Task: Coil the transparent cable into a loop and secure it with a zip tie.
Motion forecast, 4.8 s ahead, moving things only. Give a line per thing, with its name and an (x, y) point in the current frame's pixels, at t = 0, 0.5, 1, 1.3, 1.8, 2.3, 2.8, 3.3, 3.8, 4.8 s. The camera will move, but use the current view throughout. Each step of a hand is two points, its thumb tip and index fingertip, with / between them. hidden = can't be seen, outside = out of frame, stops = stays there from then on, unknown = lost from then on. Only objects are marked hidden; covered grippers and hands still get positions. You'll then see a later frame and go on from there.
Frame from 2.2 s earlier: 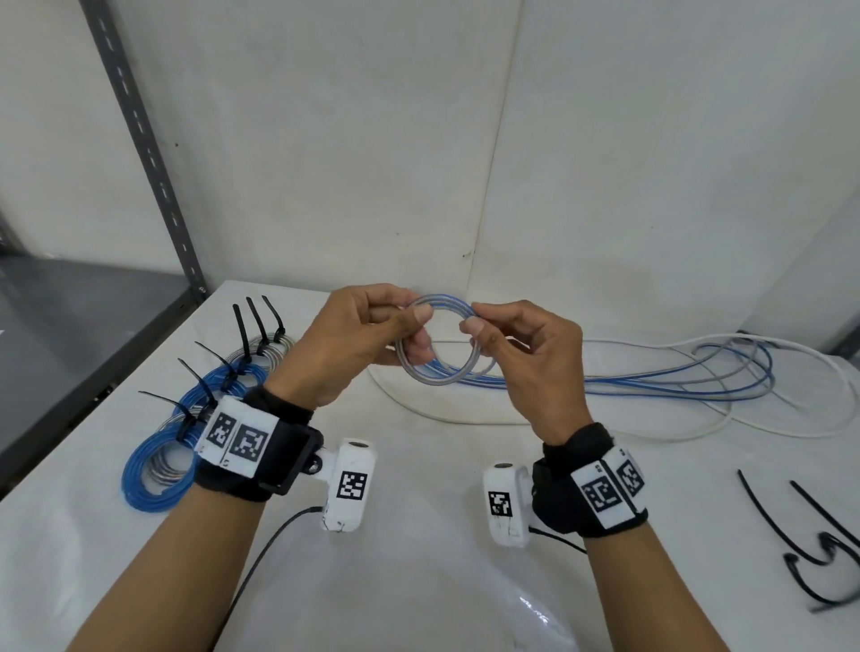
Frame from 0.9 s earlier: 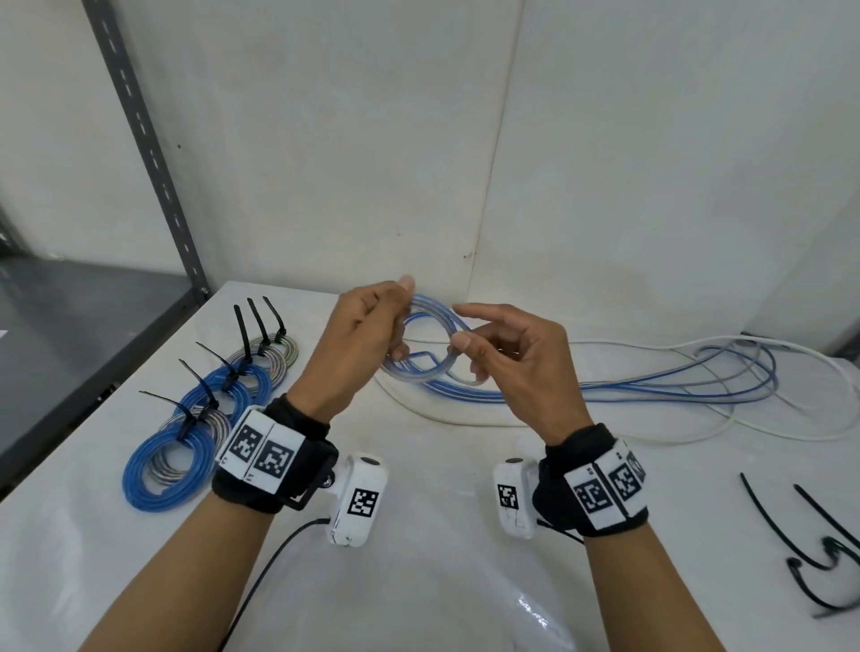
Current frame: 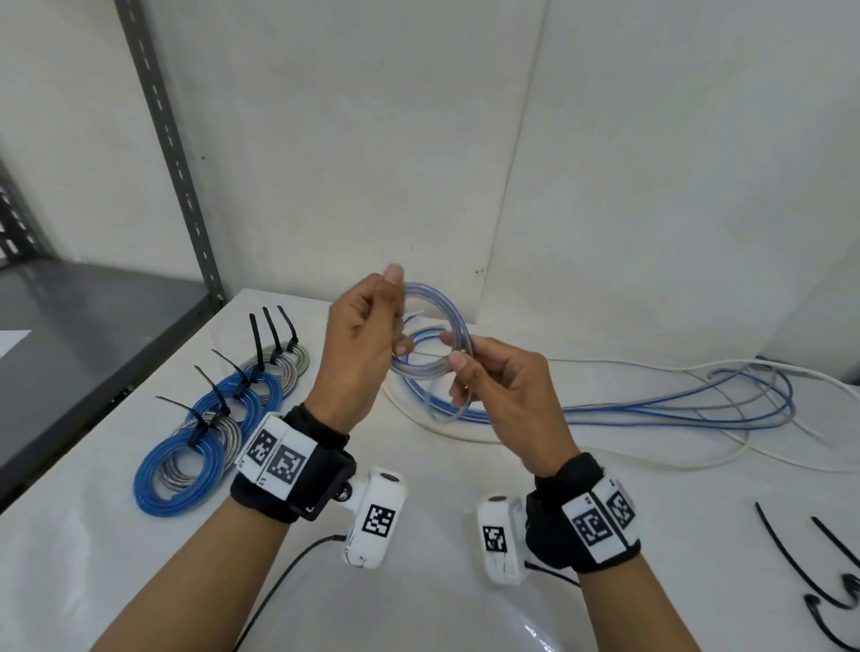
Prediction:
transparent bluish cable: (430, 332) (418, 324) (448, 365) (450, 394) (450, 336) (459, 405) (462, 353) (447, 364) (439, 361) (425, 333)
left hand: (389, 270)/(397, 310) (363, 275)/(388, 316) (442, 315)/(436, 356) (458, 354)/(454, 372) (421, 287)/(430, 309) (457, 397)/(456, 391) (442, 333)/(444, 341) (437, 295)/(422, 347) (416, 302)/(427, 349) (409, 280)/(406, 320)
right hand: (456, 353)/(441, 347) (456, 339)/(434, 332) (479, 354)/(471, 375) (475, 374)/(471, 393) (490, 327)/(499, 321) (475, 382)/(476, 372) (502, 341)/(508, 332) (490, 346)/(488, 333) (485, 353)/(486, 344) (467, 349)/(483, 341)

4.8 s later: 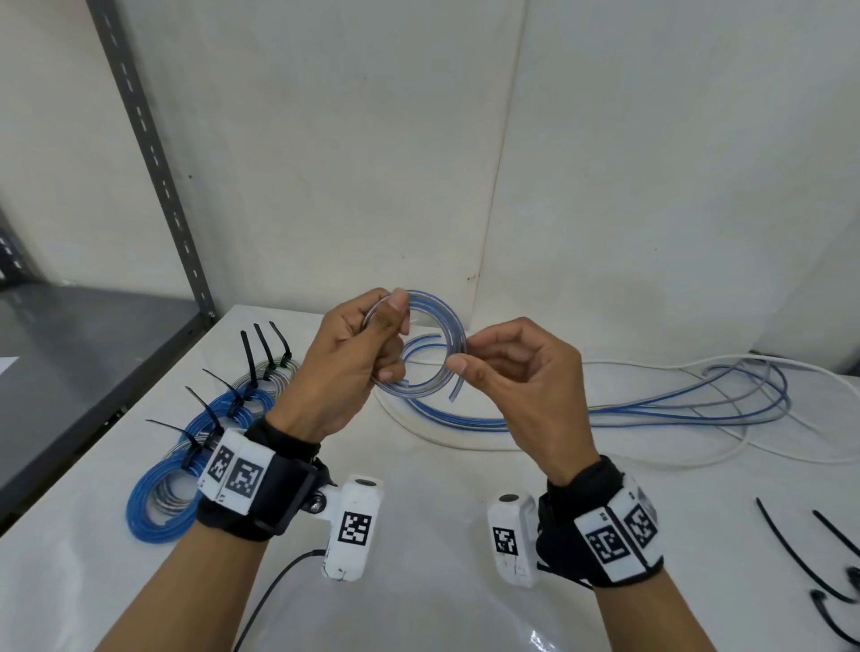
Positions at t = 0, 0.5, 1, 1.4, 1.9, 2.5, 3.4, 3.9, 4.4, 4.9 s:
transparent bluish cable: (417, 344) (434, 345) (455, 393) (456, 357) (467, 387) (466, 375) (539, 444) (588, 503) (577, 499) (519, 440)
black zip tie: (798, 559) (798, 559) (798, 559) (798, 559) (798, 559) (798, 559) (798, 559) (741, 508) (687, 461) (628, 409)
left hand: (398, 292)/(397, 332) (409, 298)/(422, 336) (443, 373)/(442, 370) (429, 337)/(433, 338) (455, 366)/(459, 358) (447, 378)/(454, 354) (548, 390)/(533, 423) (599, 445)/(581, 478) (582, 440)/(563, 474) (512, 389)/(502, 423)
right hand: (459, 358)/(475, 349) (468, 354)/(484, 348) (488, 364)/(485, 356) (486, 353)/(501, 335) (491, 366)/(498, 351) (501, 372)/(496, 333) (603, 401)/(597, 402) (788, 515)/(794, 508) (772, 521)/(793, 523) (634, 394)/(632, 405)

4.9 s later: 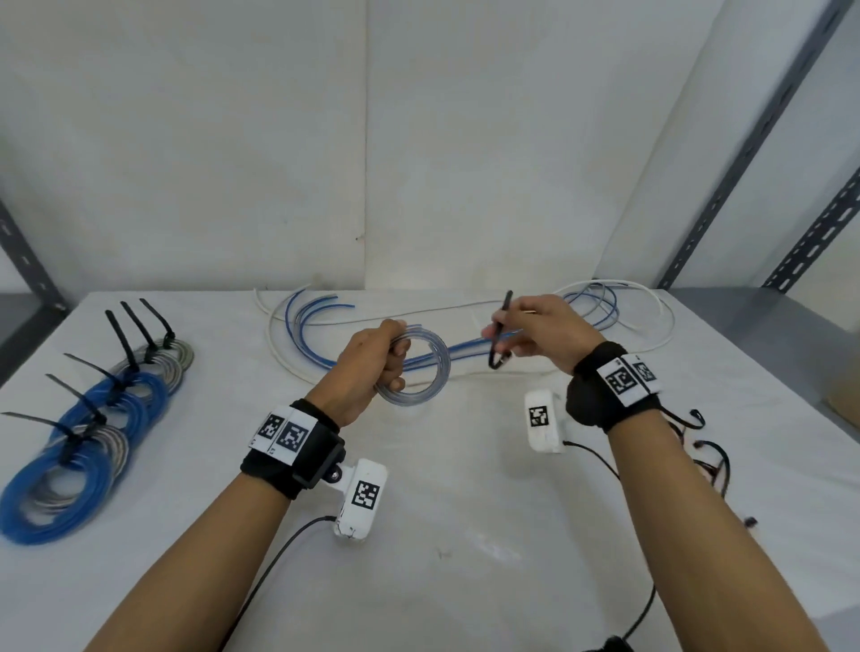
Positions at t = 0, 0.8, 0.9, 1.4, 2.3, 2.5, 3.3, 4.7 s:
transparent bluish cable: (411, 366) (332, 328) (333, 330) (320, 320) (322, 317) (322, 311) (383, 364) (380, 366)
black zip tie: (500, 331) (343, 292) (343, 294) (345, 309) (351, 306) (354, 305) (403, 315) (401, 310)
left hand: (401, 325)/(394, 353) (311, 293)/(316, 316) (311, 295)/(311, 312) (325, 280)/(333, 284) (329, 287)/(341, 287) (335, 292)/(346, 292) (383, 326)/(386, 347) (397, 321)/(386, 348)
right hand: (499, 314)/(499, 324) (361, 286)/(351, 289) (356, 292)/(346, 294) (356, 296)/(347, 302) (362, 292)/(353, 293) (366, 288)/(362, 280) (417, 273)/(412, 275) (427, 253)/(422, 262)

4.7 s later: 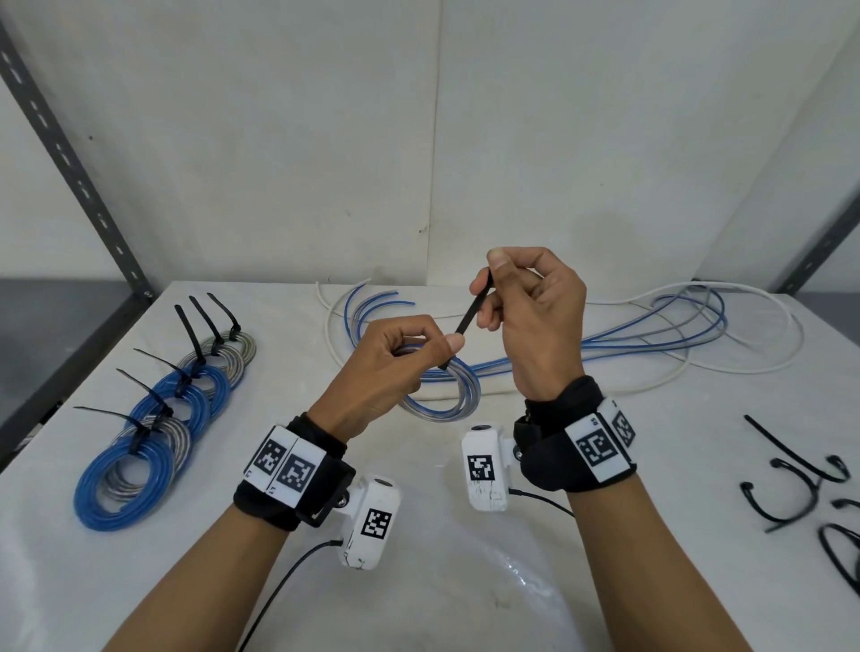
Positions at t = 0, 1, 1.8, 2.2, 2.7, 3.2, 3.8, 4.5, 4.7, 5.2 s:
transparent bluish cable: (439, 386) (388, 392) (109, 470) (113, 501) (95, 518) stops
black zip tie: (466, 320) (383, 312) (112, 414) (102, 441) (103, 457) (97, 455) (88, 453) stops
transparent bluish cable: (598, 343) (598, 343) (598, 343) (598, 343) (598, 343) (598, 343) (428, 329) (581, 129) (551, 95) (422, 223)
left hand: (461, 334)/(447, 364) (377, 340)/(389, 353) (61, 457)/(82, 449) (62, 515)/(75, 501) (43, 475)/(48, 467) (240, 332)/(251, 322) (416, 324)/(420, 317) (401, 250)/(396, 236) (380, 249)/(373, 238) (311, 260)/(305, 264)
right hand: (500, 255)/(493, 265) (404, 251)/(399, 259) (135, 455)/(158, 447) (134, 499)/(155, 486) (146, 508)/(156, 477) (404, 362)/(412, 348) (443, 324)/(437, 321) (588, 224)/(574, 234) (544, 210)/(547, 189) (499, 275)/(483, 301)

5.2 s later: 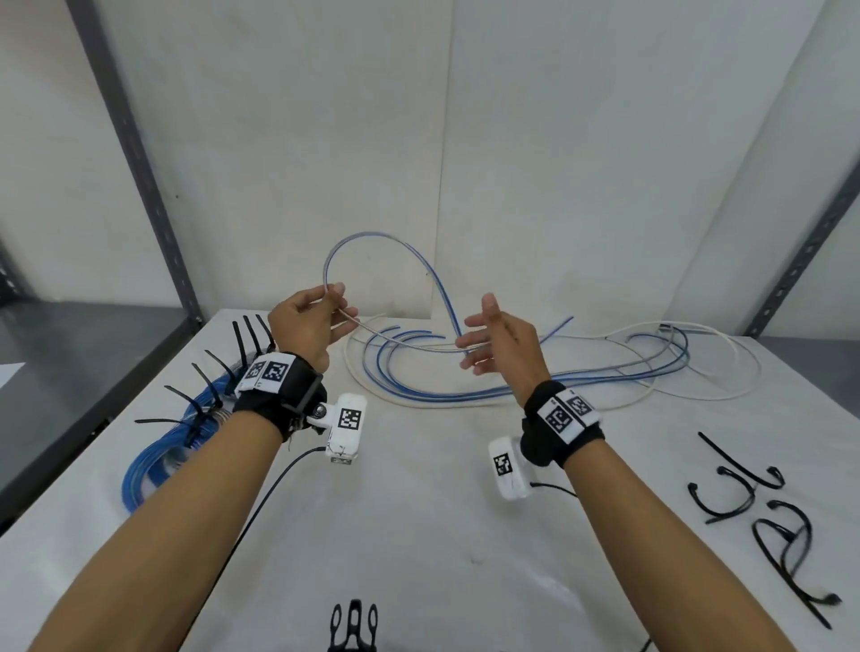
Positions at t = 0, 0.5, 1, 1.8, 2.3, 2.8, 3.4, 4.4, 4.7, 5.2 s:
transparent bluish cable: (423, 262) (457, 273) (485, 280) (505, 332) (432, 375) (425, 350) (430, 348) (402, 344) (411, 366) (395, 347)
left hand: (342, 288)/(336, 292) (371, 323)/(364, 317) (374, 325)/(376, 313) (410, 373)/(416, 369) (402, 384)/(404, 381) (407, 351)/(409, 357) (419, 350)/(424, 356) (381, 317)/(377, 345) (402, 337)/(403, 367) (374, 331)/(374, 348)
right hand: (479, 300)/(469, 322) (483, 315)/(496, 305) (473, 311)/(465, 300) (414, 350)/(410, 335) (440, 355)/(440, 359) (442, 338)/(447, 364) (437, 342)/(442, 362) (408, 341)/(413, 340) (414, 360)/(416, 359) (403, 351)/(410, 350)

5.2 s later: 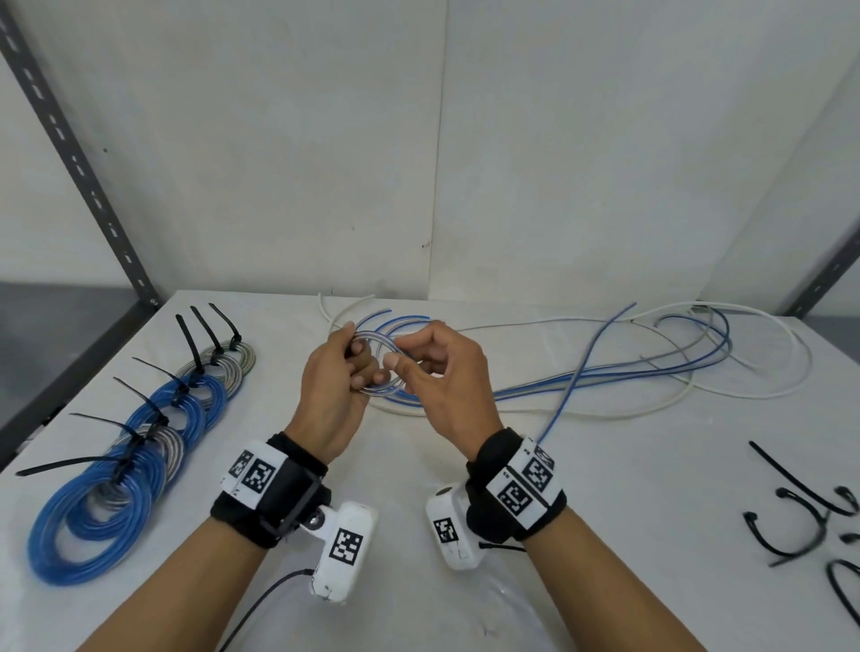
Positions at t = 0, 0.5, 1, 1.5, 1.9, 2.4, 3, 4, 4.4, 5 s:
transparent bluish cable: (379, 363) (397, 395) (387, 367) (413, 385) (422, 345) (433, 378) (433, 351) (416, 335) (423, 359) (414, 341)
left hand: (355, 328)/(355, 354) (399, 374)/(401, 390) (373, 337)/(388, 346) (408, 326)/(408, 369) (403, 300)/(412, 336) (426, 333)/(416, 366) (408, 316)/(426, 340) (393, 303)/(415, 323) (410, 312)/(415, 348) (392, 297)/(410, 339)
right hand: (392, 357)/(402, 355) (402, 377)/(414, 370) (411, 349)/(410, 343) (429, 353)/(414, 346) (438, 324)/(432, 312) (442, 357)/(426, 340) (451, 326)/(458, 327) (441, 319)/(442, 319) (439, 331)/(433, 325) (434, 328)/(426, 314)

